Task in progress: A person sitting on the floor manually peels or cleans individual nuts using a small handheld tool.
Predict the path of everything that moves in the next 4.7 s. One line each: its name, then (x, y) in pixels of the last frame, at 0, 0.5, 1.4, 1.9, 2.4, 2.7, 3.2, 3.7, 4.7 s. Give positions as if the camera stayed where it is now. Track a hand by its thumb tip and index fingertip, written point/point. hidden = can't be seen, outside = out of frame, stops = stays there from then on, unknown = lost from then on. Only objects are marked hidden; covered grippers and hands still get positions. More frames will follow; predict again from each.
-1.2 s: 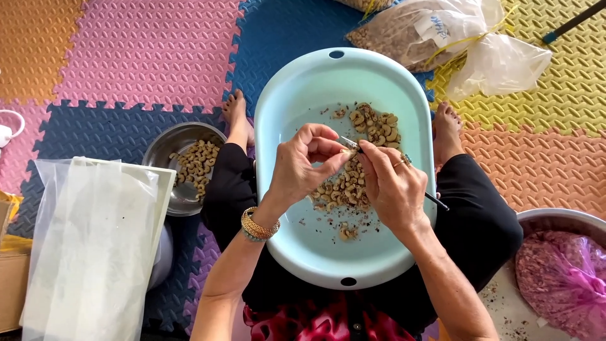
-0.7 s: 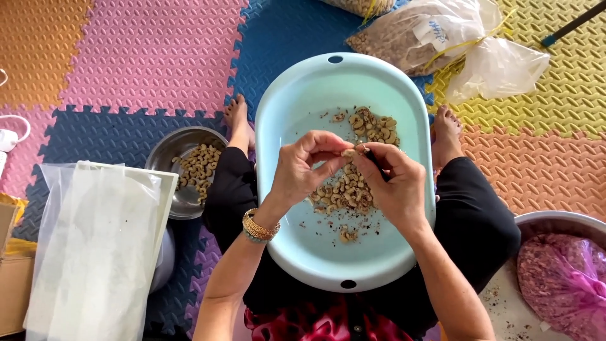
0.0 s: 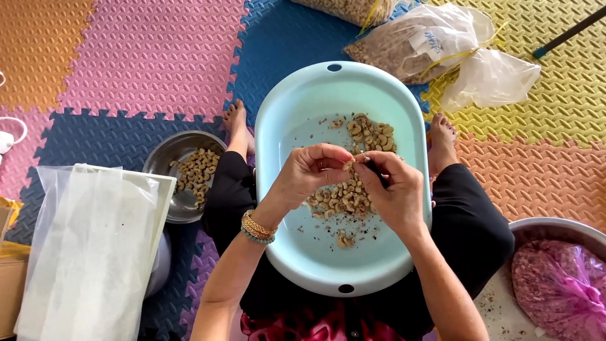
small black-handled peeling knife: (378, 173) (370, 170) (358, 181) (373, 176) (375, 176) (376, 172) (382, 169) (364, 165) (361, 166)
cashew nut: (348, 164) (345, 161) (346, 168) (344, 170) (348, 171) (347, 164) (353, 161) (349, 152) (346, 154)
left hand: (346, 180)/(346, 158) (343, 176)/(342, 151) (345, 182)/(345, 153) (348, 181)/(348, 161) (347, 183)/(351, 160) (345, 170)/(348, 154) (349, 164)/(348, 153) stops
right hand: (359, 167)/(361, 160) (370, 175)/(355, 166) (358, 183)/(343, 178) (354, 178)/(353, 170) (352, 179)/(354, 179) (354, 173)/(355, 168) (363, 167)/(363, 161) (367, 168)/(362, 153) (364, 169)/(358, 157)

